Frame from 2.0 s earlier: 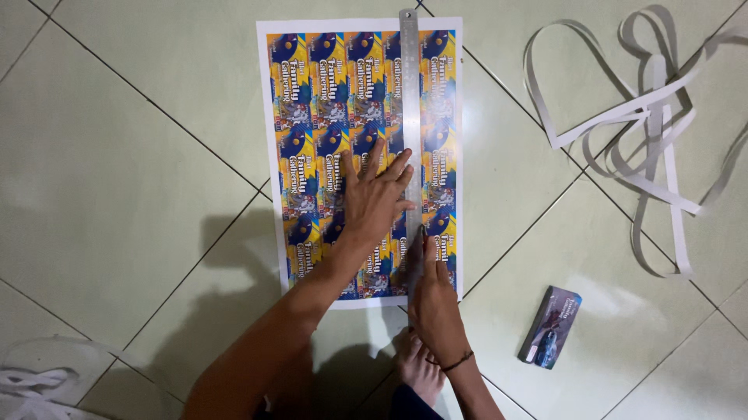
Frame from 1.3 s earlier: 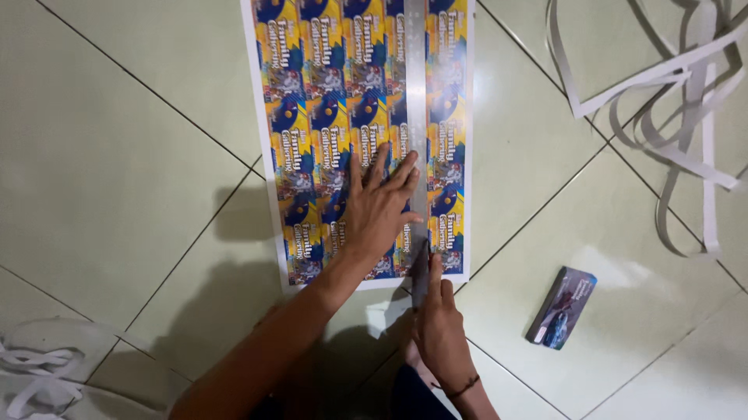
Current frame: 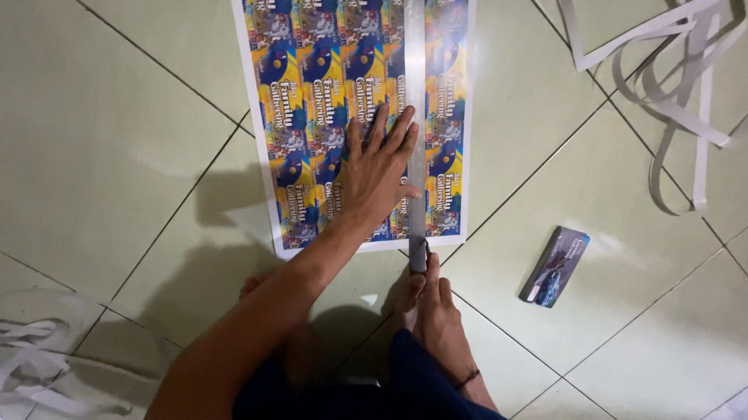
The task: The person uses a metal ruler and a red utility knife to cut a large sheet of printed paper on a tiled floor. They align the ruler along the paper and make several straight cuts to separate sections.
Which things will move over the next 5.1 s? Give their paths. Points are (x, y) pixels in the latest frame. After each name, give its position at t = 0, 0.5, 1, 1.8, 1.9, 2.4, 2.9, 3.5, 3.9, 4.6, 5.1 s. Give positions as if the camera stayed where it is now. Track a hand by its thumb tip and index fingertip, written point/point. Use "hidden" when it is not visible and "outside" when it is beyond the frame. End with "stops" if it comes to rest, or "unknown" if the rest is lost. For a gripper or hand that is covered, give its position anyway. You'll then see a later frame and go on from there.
large colorful printed paper sheet: (359, 96) (359, 96) (364, 102) (420, 102) (418, 103) (409, 100) stops
long metal ruler: (416, 96) (419, 107) (417, 106) (454, 101) (442, 103) (425, 99) (427, 97) (424, 101) stops
red utility knife: (429, 257) (443, 262) (427, 247) (463, 257) (454, 256) (425, 263) (424, 268) (425, 271) (425, 272) (422, 291) (421, 293)
left hand: (421, 201)/(419, 132) (423, 202)/(420, 131) (363, 159)/(346, 72) (414, 154)/(403, 72) (417, 145)/(402, 62) (436, 95)/(430, 27) (430, 87)/(427, 22) (425, 89)/(423, 28) stops
right hand: (414, 294)/(435, 260) (449, 301)/(453, 281) (406, 261)/(429, 265) (358, 316)/(357, 315) (429, 260)/(459, 245) (412, 264)/(439, 239) (412, 258)/(436, 245) (420, 261)/(436, 248) (416, 262)/(435, 249) (421, 280)/(433, 264) (415, 279)/(431, 268)

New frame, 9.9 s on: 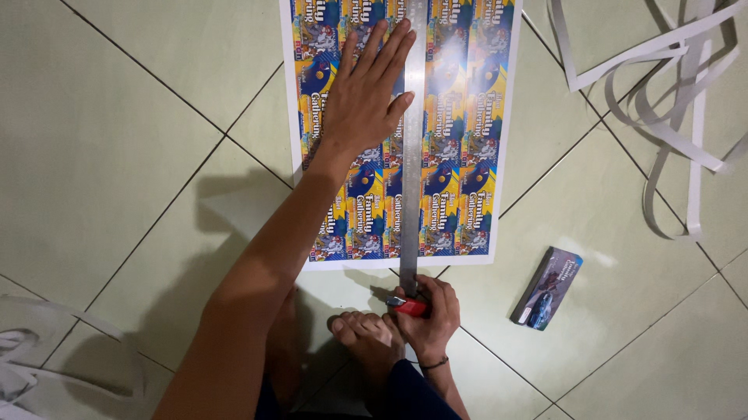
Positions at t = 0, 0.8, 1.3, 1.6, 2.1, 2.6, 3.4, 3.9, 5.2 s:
red utility knife: (408, 306) (408, 305) (408, 306) (407, 305) (409, 305) (410, 306) (439, 266) (439, 250) outside
left hand: (415, 96)/(415, 40) (415, 97)/(414, 40) (416, 97)/(414, 42) (416, 95)/(415, 40) (417, 97)/(415, 40) (416, 99)/(416, 41) (419, 97)/(417, 41) (421, 100)/(416, 37) (416, 123)/(420, 35)
right hand: (402, 297)/(417, 285) (403, 297)/(418, 285) (402, 298)/(419, 285) (402, 297)/(419, 285) (404, 296)/(419, 285) (406, 297)/(419, 285) (419, 277)/(431, 273) (421, 263)/(435, 260) (427, 1)/outside

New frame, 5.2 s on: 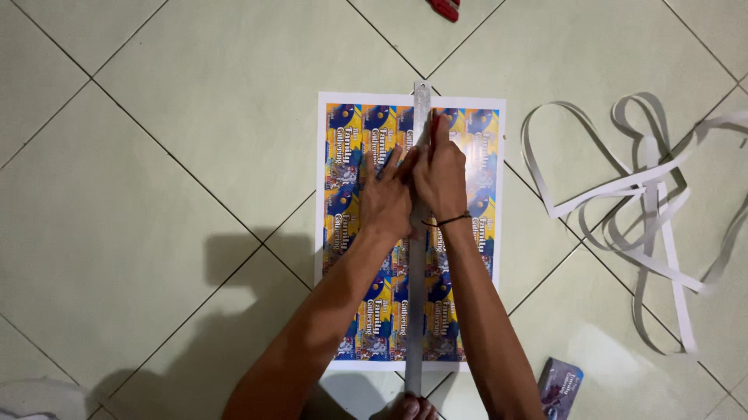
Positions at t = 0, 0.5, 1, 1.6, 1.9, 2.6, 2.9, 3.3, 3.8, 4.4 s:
red utility knife: (435, 128) (431, 125) (428, 192) (425, 253) (424, 292) (424, 291) (426, 292) (426, 291) (423, 313) (422, 342)
left hand: (417, 240)/(421, 174) (409, 232)/(410, 200) (402, 217)/(423, 163) (422, 244)/(421, 161) (420, 246)/(420, 162) (425, 249)/(419, 215) (420, 296)/(422, 223) (420, 295)/(417, 257) (403, 314)/(419, 261) (414, 351)/(419, 279)
right hand: (425, 157)/(441, 125) (424, 158)/(443, 119) (421, 223)/(432, 187) (416, 292)/(433, 254) (415, 338)/(433, 291) (417, 332)/(433, 293) (414, 330)/(434, 292) (420, 330)/(433, 291) (414, 350)/(431, 310) (415, 401)/(430, 342)

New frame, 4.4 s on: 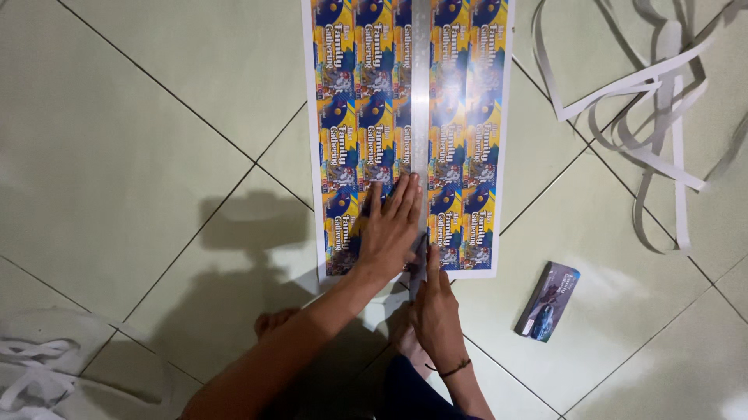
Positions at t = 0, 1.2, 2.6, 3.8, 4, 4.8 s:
large colorful printed paper sheet: (408, 140) (408, 140) (441, 150) (440, 139) stops
red utility knife: (429, 254) (437, 299) (425, 305) (429, 306) stops
left hand: (421, 266)/(424, 194) (420, 261)/(424, 194) (407, 146)/(403, 95) (425, 102)/(418, 41) stops
right hand: (424, 309)/(438, 254) (439, 328)/(440, 292) (352, 326)/(348, 330) (388, 319)/(421, 304) (414, 308)/(430, 297) (412, 308)/(431, 299)

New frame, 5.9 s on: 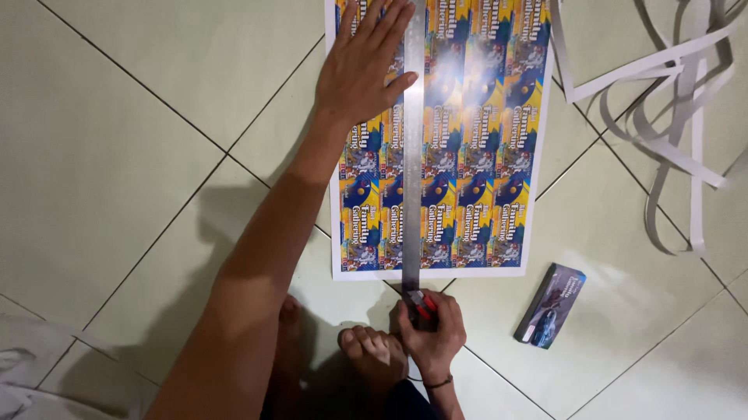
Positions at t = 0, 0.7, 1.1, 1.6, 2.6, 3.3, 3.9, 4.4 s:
left hand: (418, 79)/(413, 12) (414, 77)/(405, 36) (412, 79)/(403, 44) (412, 80)/(405, 41) (412, 79)/(403, 51) (419, 73)/(415, 7) stops

